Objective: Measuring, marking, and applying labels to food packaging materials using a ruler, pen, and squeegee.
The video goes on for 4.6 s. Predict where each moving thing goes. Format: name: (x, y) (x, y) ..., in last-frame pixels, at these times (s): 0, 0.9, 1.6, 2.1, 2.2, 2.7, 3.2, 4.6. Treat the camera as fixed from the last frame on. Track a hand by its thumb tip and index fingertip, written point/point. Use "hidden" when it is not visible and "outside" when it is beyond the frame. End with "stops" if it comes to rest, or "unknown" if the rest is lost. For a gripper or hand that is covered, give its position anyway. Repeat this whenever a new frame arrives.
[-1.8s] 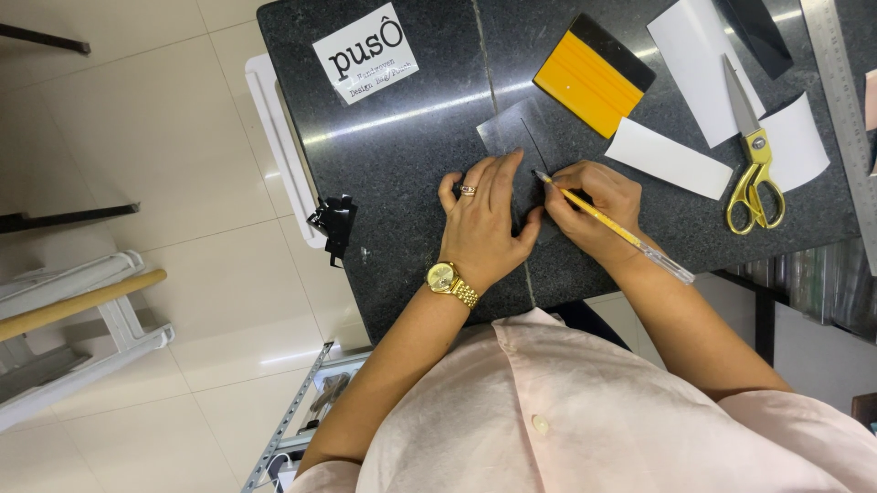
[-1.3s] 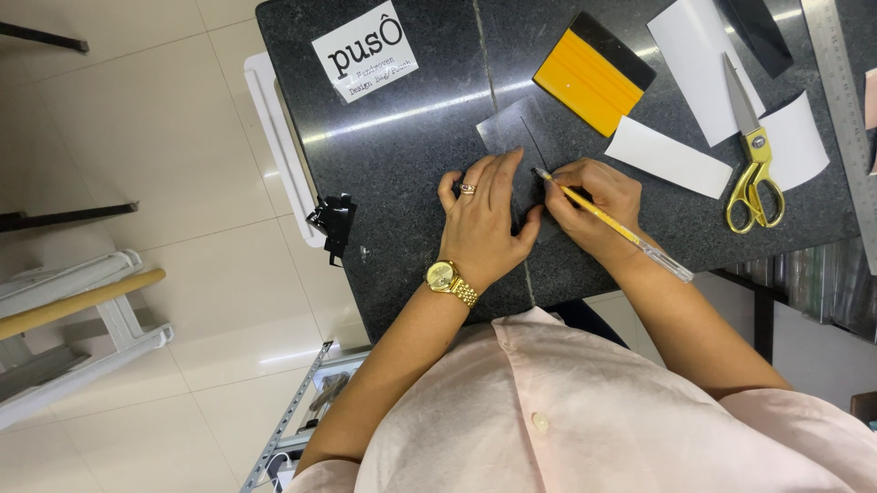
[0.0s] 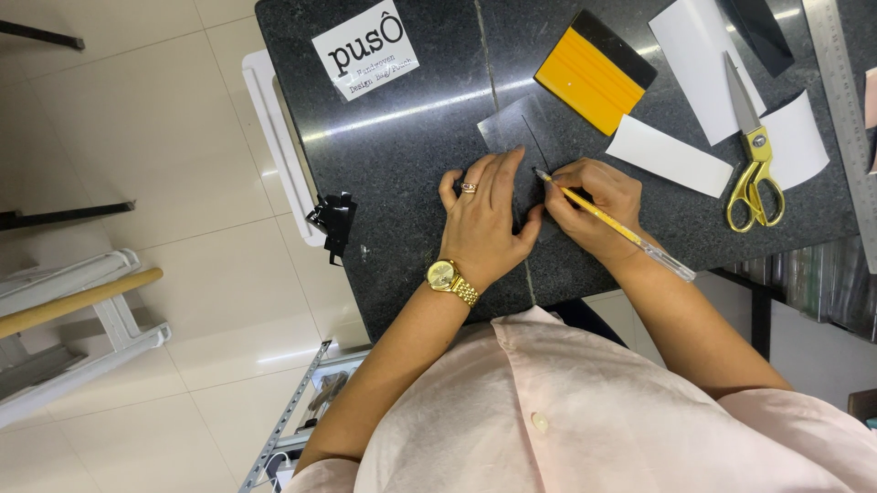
yellow pen-style craft knife: (615, 225) (619, 223) (624, 220) (648, 179) (656, 160) (639, 163) (642, 128) (630, 207)
left hand: (534, 210)/(521, 149) (534, 209)/(521, 150) (535, 209)/(521, 149) (536, 207)/(524, 162) (537, 205)/(526, 171) stops
right hand: (549, 175)/(554, 189) (550, 175)/(556, 189) (550, 174)/(557, 187) (564, 168)/(571, 158) (576, 163)/(583, 146) (562, 169)/(564, 157) (565, 163)/(561, 154) (561, 182)/(563, 181)

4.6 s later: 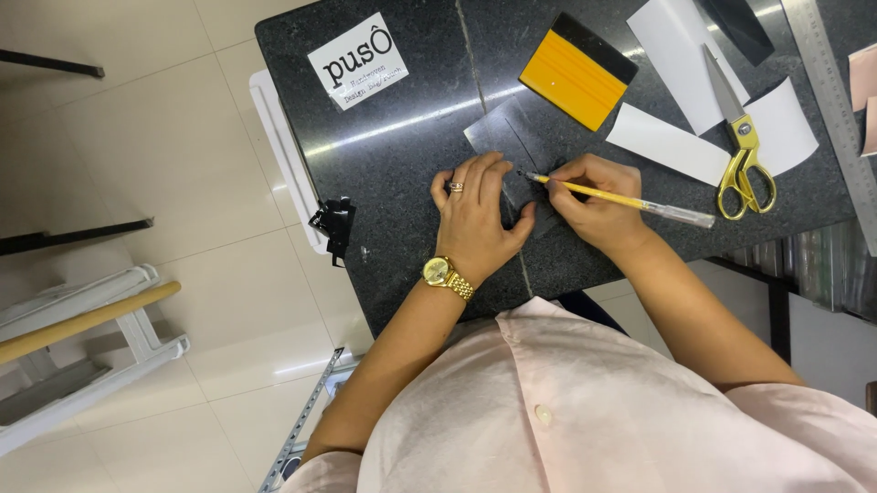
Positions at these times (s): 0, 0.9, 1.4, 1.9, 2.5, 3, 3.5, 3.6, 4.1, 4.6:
yellow pen-style craft knife: (618, 199) (617, 200) (622, 195) (605, 215) (657, 168) (622, 229) (606, 222) stops
left hand: (529, 206)/(511, 170) (527, 205)/(510, 165) (527, 204)/(509, 165) (527, 205)/(510, 165) (541, 207)/(512, 173) (531, 202)/(509, 197) (531, 204)/(510, 163) (532, 206)/(509, 163) (531, 204)/(510, 166) (530, 206)/(511, 173)
right hand: (551, 177)/(552, 176) (552, 173)/(552, 169) (552, 172)/(556, 166) (540, 182)/(544, 186) (588, 143)/(593, 139) (564, 197)/(572, 188) (545, 194)/(548, 193) stops

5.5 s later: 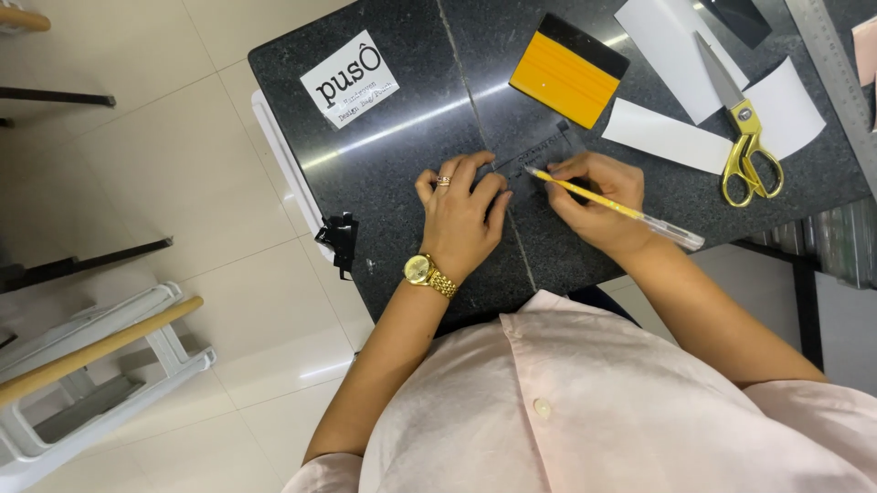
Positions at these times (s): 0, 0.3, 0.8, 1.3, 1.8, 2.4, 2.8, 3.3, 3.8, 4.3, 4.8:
yellow pen-style craft knife: (614, 207) (602, 221) (621, 213) (596, 239) stops
left hand: (505, 194)/(501, 190) (504, 202)/(518, 183) (504, 195)/(511, 173) (505, 200)/(509, 173) (508, 200)/(508, 181) (508, 201)/(510, 184) stops
right hand: (546, 177)/(553, 177) (541, 192)/(548, 190) (556, 191)/(562, 185) (541, 203)/(543, 210) stops

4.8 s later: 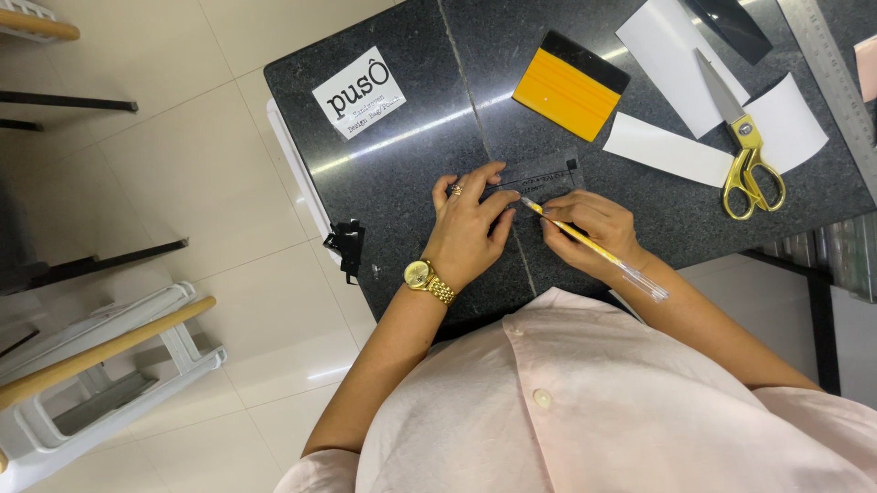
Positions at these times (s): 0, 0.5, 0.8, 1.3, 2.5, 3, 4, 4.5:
yellow pen-style craft knife: (595, 248) (594, 248) (594, 248) (597, 247) (612, 222) (613, 212) stops
right hand: (540, 215)/(542, 219) (541, 215)/(542, 221) (540, 215)/(541, 221) (543, 215)/(544, 219) (551, 204)/(550, 202) (552, 203)/(551, 195) stops

